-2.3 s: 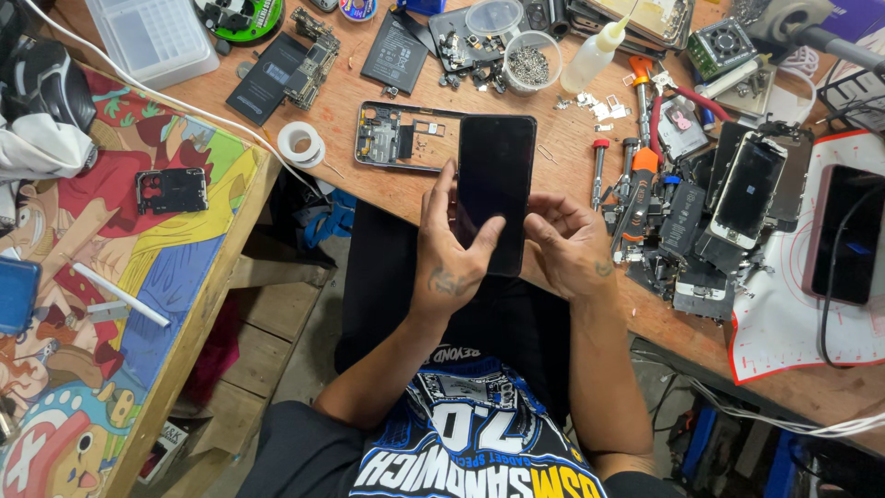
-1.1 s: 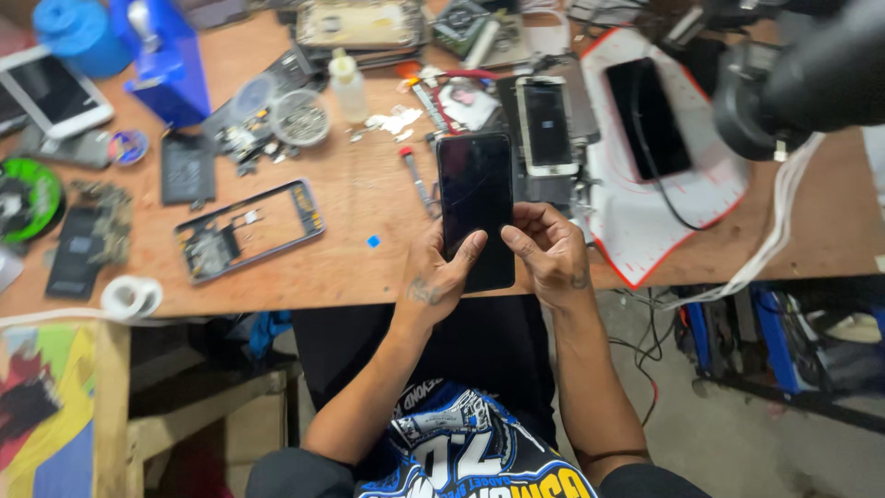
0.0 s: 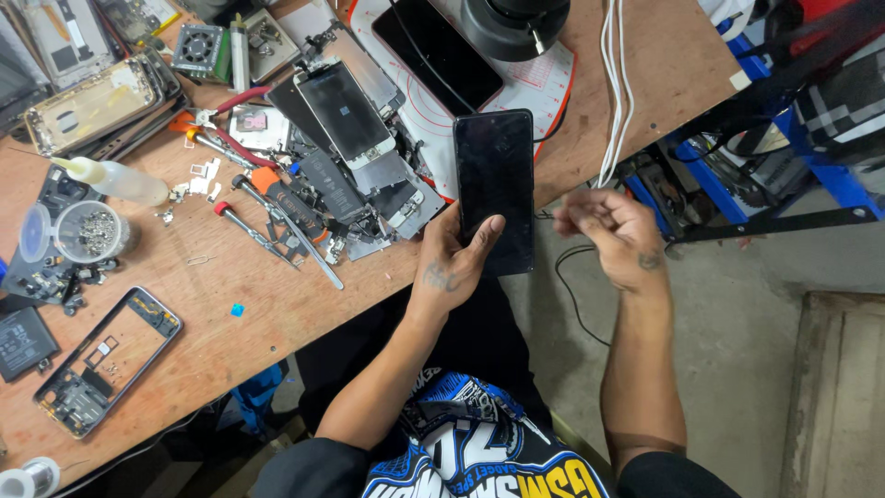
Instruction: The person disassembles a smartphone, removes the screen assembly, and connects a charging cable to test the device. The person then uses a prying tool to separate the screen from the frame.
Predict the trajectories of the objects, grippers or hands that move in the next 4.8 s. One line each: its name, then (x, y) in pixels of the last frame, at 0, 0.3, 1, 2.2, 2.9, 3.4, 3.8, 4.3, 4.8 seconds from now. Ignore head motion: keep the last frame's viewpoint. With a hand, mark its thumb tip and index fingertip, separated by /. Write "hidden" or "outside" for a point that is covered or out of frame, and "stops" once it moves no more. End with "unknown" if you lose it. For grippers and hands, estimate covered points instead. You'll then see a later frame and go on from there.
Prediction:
black smartphone with open back: (495, 190) (517, 203) (532, 207) (493, 180) (481, 167) (464, 156) (461, 154) (457, 154) (455, 175)
white charging cable: (619, 131) (619, 131) (645, 206) (720, 225) (724, 215) (698, 221) (695, 223) (691, 225) (684, 227)
left hand: (502, 216)/(502, 202) (522, 229)/(521, 213) (534, 232)/(533, 220) (500, 209)/(500, 203) (486, 182)/(489, 197) (468, 176)/(480, 170) (468, 176)/(479, 173) (475, 182)/(471, 195) (464, 198)/(467, 189)
right hand: (572, 212)/(564, 203) (585, 256)/(579, 251) (545, 230)/(544, 235) (576, 260)/(591, 274) (560, 275)/(561, 260) (512, 258)/(499, 259) (506, 253)/(494, 264) (498, 252)/(488, 263) (495, 221)/(498, 192)

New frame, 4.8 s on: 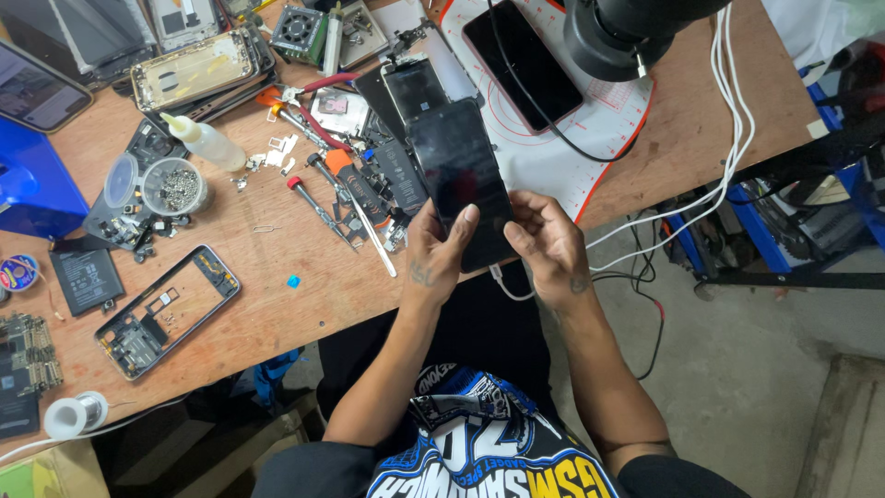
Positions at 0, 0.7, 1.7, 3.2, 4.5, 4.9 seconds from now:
black smartphone with open back: (463, 185) (471, 204) (483, 205) stops
left hand: (475, 207)/(477, 197) (476, 227)/(480, 211) stops
right hand: (508, 226)/(507, 196) (490, 217)/(490, 197) (504, 220)/(504, 200) stops

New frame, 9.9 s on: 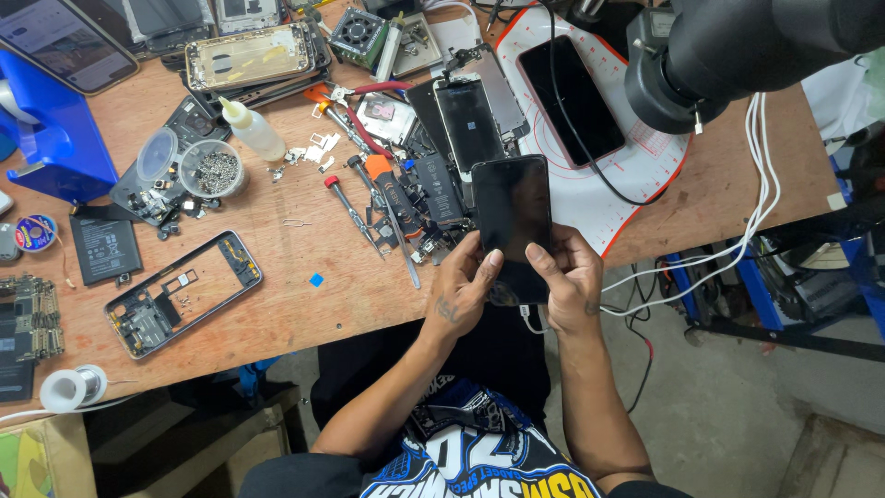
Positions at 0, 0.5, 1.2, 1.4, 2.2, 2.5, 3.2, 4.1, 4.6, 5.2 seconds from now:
black smartphone with open back: (514, 228) (500, 227) (491, 227) (493, 228) (496, 228) (497, 228) (482, 231) (484, 238) (489, 241) (498, 244)
left hand: (502, 251)/(507, 236) (486, 259)/(491, 233) (478, 256)/(480, 228) (476, 254)/(478, 224) (480, 254)/(483, 224) (481, 255)/(482, 224) (468, 257)/(490, 227) (446, 252)/(487, 236) (447, 250)/(489, 239) (454, 255)/(494, 243)
right hand: (532, 249)/(536, 227) (520, 250)/(524, 230) (510, 249)/(514, 228) (511, 253)/(515, 228) (514, 250)/(516, 230) (516, 249)/(517, 228) (473, 296)/(489, 244) (510, 264)/(522, 236) (510, 262)/(524, 238) (524, 265)/(536, 241)

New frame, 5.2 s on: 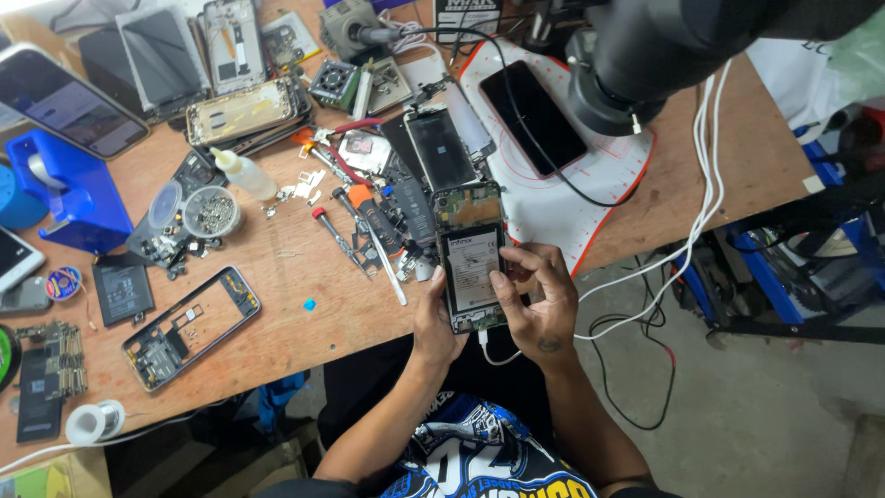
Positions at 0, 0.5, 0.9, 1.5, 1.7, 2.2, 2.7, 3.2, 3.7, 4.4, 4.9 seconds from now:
black smartphone with open back: (473, 257) (500, 262) (511, 265) (504, 261) (503, 262) stops
left hand: (436, 271)/(473, 257) (462, 276)/(490, 258) (472, 276)/(501, 257) (462, 272)/(498, 258) (462, 272)/(495, 258) (460, 273)/(492, 257) (459, 274)/(492, 258) (455, 274)/(487, 258) (451, 275)/(484, 258) (451, 275)/(489, 260) (453, 276)/(493, 263)
right hand: (495, 274)/(504, 251) (526, 281)/(538, 257) (537, 285)/(549, 262) (529, 280)/(542, 259) (527, 282)/(540, 259) (521, 282)/(533, 259) stops

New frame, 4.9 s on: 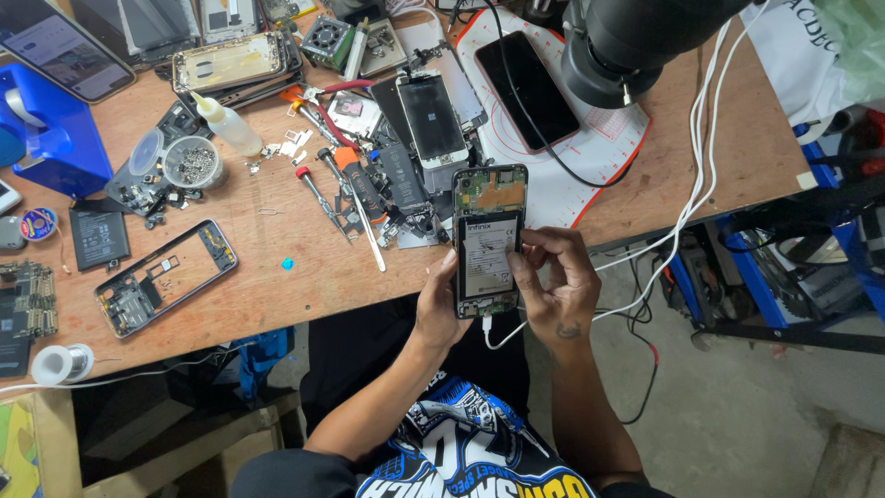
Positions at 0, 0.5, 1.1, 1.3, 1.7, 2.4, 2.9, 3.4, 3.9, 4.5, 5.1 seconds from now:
left hand: (445, 253)/(487, 242) (440, 256)/(480, 242) (446, 262)/(479, 245) (443, 261)/(478, 246) (479, 260)/(491, 252) (491, 269)/(497, 266) (489, 274)/(496, 267) (492, 268)/(498, 273) (492, 259)/(500, 267) (494, 258)/(501, 265) (492, 258)/(496, 271)
right hand: (511, 258)/(523, 235) (511, 258)/(526, 238) (484, 255)/(524, 224) (479, 259)/(523, 214) (497, 255)/(517, 222) (514, 245)/(528, 235) (522, 243)/(535, 237) (516, 246)/(529, 234) (514, 237)/(525, 229) stops

